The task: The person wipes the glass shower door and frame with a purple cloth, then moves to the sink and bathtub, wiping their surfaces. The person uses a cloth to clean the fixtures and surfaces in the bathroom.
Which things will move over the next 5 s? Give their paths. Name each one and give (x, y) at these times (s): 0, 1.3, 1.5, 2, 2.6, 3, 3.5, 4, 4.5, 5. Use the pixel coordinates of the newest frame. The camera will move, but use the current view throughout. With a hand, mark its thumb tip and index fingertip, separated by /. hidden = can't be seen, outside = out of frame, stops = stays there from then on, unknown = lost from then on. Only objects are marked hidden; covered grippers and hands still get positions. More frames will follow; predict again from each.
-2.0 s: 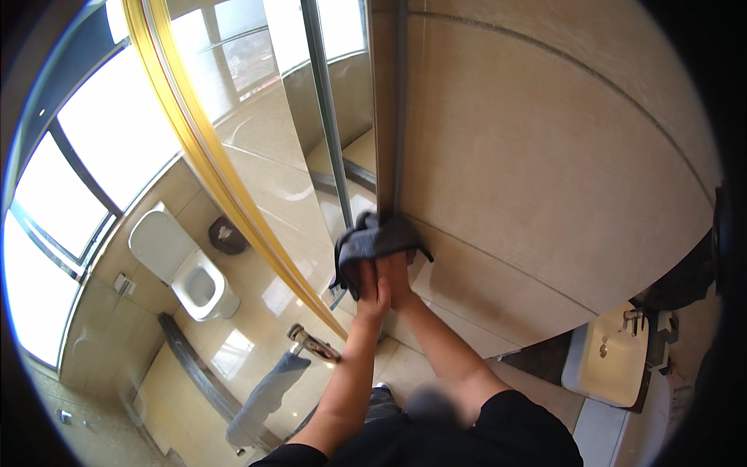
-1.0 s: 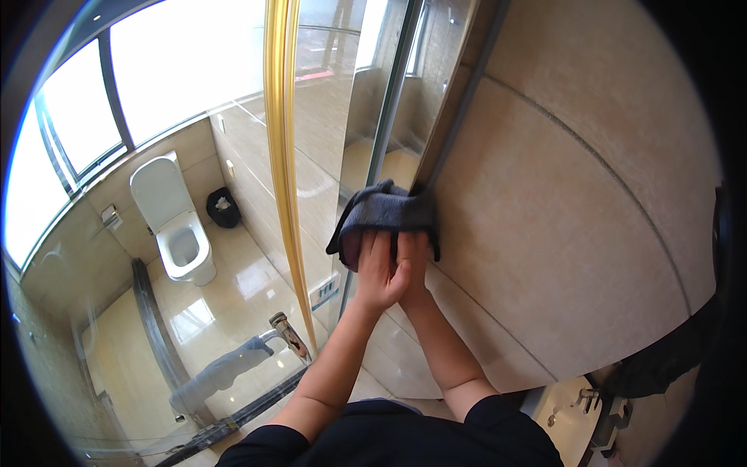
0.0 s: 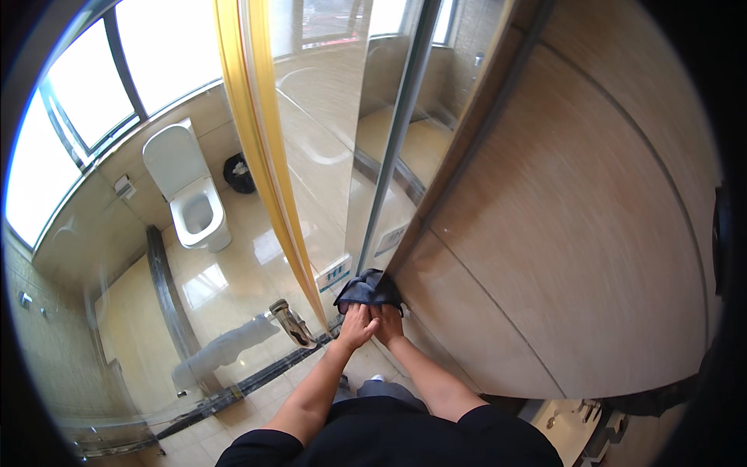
purple and gray cleaning cloth: (369, 291) (374, 282) (371, 280) (362, 300) (354, 309) (351, 312) (352, 309) (354, 307) (335, 290) (335, 307)
left hand: (379, 319)/(370, 295) (376, 311)/(369, 283) (374, 304)/(368, 280) (364, 317)/(363, 300) (356, 319)/(355, 307) (354, 319)/(352, 318) (360, 320)/(355, 308) (362, 323)/(353, 308) (342, 308)/(335, 298) (344, 320)/(330, 311)
right hand: (368, 312)/(369, 299) (362, 299)/(368, 280) (361, 299)/(364, 281) (353, 312)/(354, 301) (351, 318)/(350, 312) (346, 322)/(348, 316) (346, 317)/(348, 308) (344, 321)/(345, 310) (324, 303)/(322, 291) (329, 317)/(327, 306)

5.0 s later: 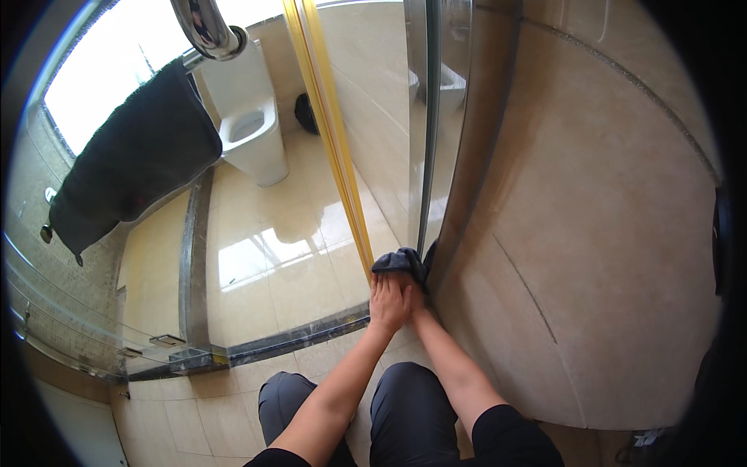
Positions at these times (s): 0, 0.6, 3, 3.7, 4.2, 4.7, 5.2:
purple and gray cleaning cloth: (399, 264) (360, 226) (274, 322) (176, 317) (246, 329) (250, 317) (158, 317)
left hand: (410, 288)/(390, 266) (368, 254)/(338, 229) (281, 328)/(281, 329) (189, 330)/(181, 322) (255, 342)/(261, 326) (250, 325)/(248, 317) (162, 330)/(156, 318)
right hand: (387, 282)/(387, 262) (342, 244)/(340, 216) (284, 330)/(277, 322) (182, 334)/(178, 327) (251, 344)/(249, 341) (263, 321)/(258, 313) (170, 325)/(162, 314)

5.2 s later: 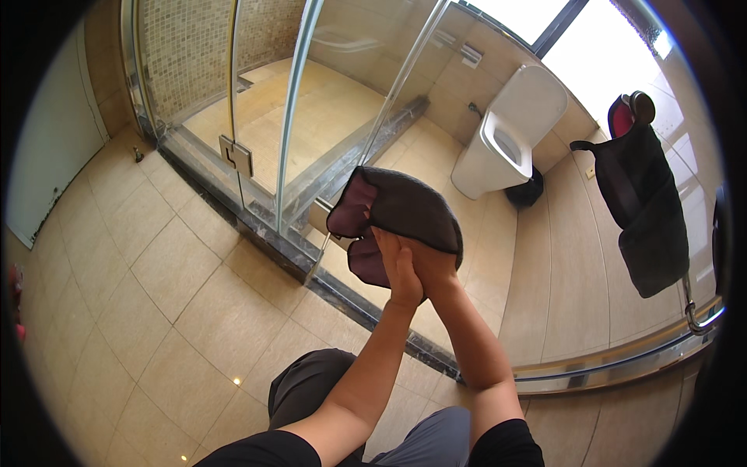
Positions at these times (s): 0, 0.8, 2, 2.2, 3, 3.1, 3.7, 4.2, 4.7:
purple and gray cleaning cloth: (393, 216) (370, 189) (558, 330) (549, 350) (510, 356) (522, 351) (508, 308) (497, 337) (487, 361)
left hand: (405, 245)/(386, 211) (357, 207)/(361, 186) (555, 360)/(549, 349) (538, 370)/(549, 360) (519, 381)/(527, 367) (534, 379)/(537, 364) (496, 332)/(498, 292) (482, 357)/(501, 339) (485, 380)/(491, 379)
right hand: (393, 238)/(391, 213) (357, 187)/(349, 182) (556, 329)/(574, 328) (545, 345)/(561, 349) (496, 348)/(504, 349) (507, 344)/(515, 343) (489, 312)/(496, 297) (493, 329)/(505, 321) (474, 351)/(477, 344)

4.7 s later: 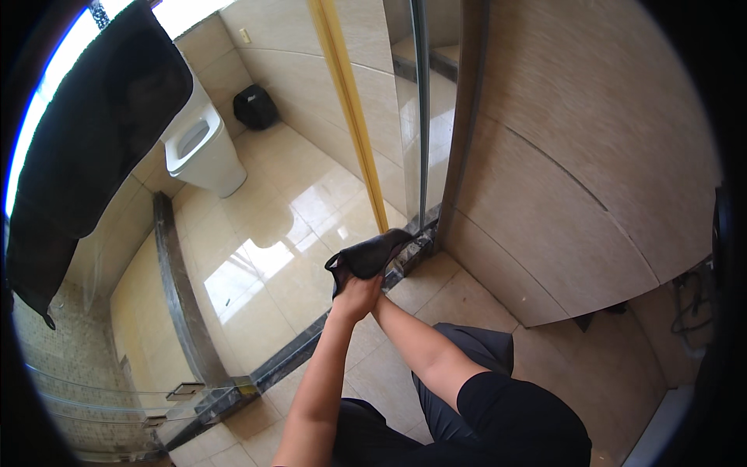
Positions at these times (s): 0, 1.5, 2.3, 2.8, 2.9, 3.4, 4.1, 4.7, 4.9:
purple and gray cleaning cloth: (366, 257) (449, 231) hidden hidden hidden hidden hidden hidden hidden
left hand: (379, 279)/(382, 268) (495, 321)/(519, 278) unknown
right hand: (356, 263)/(351, 254) (436, 248)/(418, 243) unknown

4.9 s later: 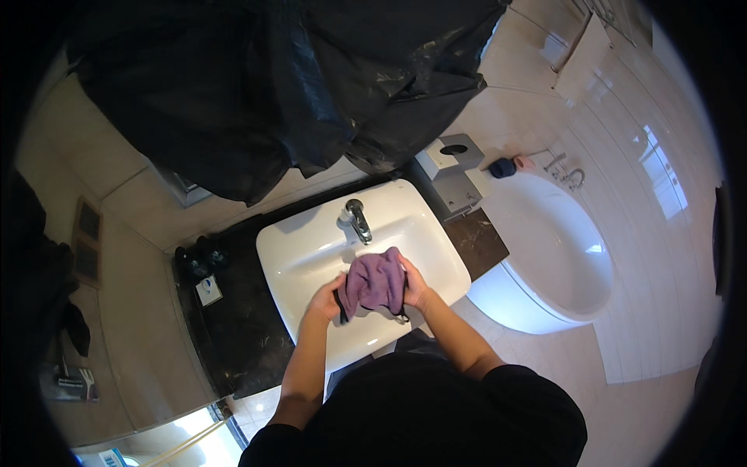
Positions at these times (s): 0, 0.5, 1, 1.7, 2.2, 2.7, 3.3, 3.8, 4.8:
purple and gray cleaning cloth: (373, 284) (370, 288) (372, 293) (414, 264) (415, 227) (444, 267) (470, 253) (473, 243) (473, 239)
left hand: (342, 274)/(352, 274) (355, 274)/(361, 275) (360, 266)/(360, 268) (392, 264)/(380, 261) (415, 253)/(404, 237) (457, 284)/(459, 267) (464, 272)/(457, 253) (467, 259)/(463, 240) (488, 251)/(485, 240)
right hand: (399, 255)/(379, 263) (378, 273)/(373, 270) (378, 270)/(372, 271) (415, 251)/(415, 231) (420, 247)/(414, 227) (458, 284)/(460, 271) (464, 263)/(468, 246) (472, 250)/(474, 234) (483, 251)/(482, 248)

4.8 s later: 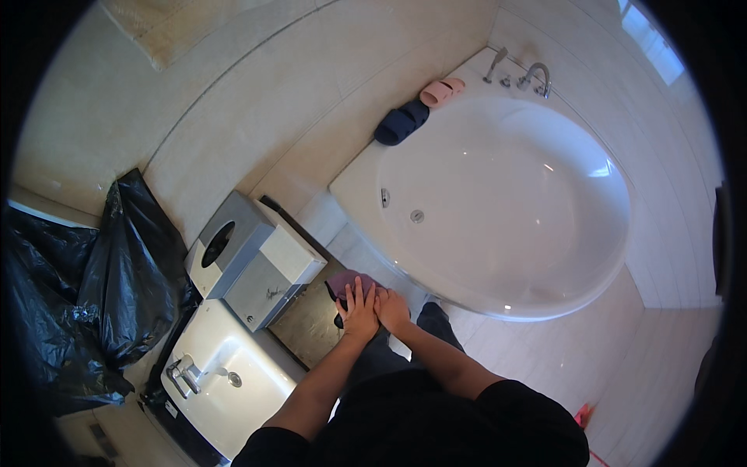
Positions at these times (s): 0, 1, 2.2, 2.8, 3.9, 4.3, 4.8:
purple and gray cleaning cloth: (353, 291) (369, 217) (361, 194) (416, 270) (414, 264) (435, 276) (479, 294)
left hand: (377, 303)/(371, 285) (384, 235)/(368, 224) (374, 214)/(354, 202) (437, 294)/(421, 280) (422, 261)/(421, 258) (439, 275)/(438, 270) (477, 299)/(474, 288)
right hand: (375, 298)/(378, 288) (377, 229)/(370, 218) (366, 208)/(356, 196) (428, 284)/(417, 275) (419, 269)/(421, 260) (440, 280)/(442, 271) (479, 301)/(482, 289)

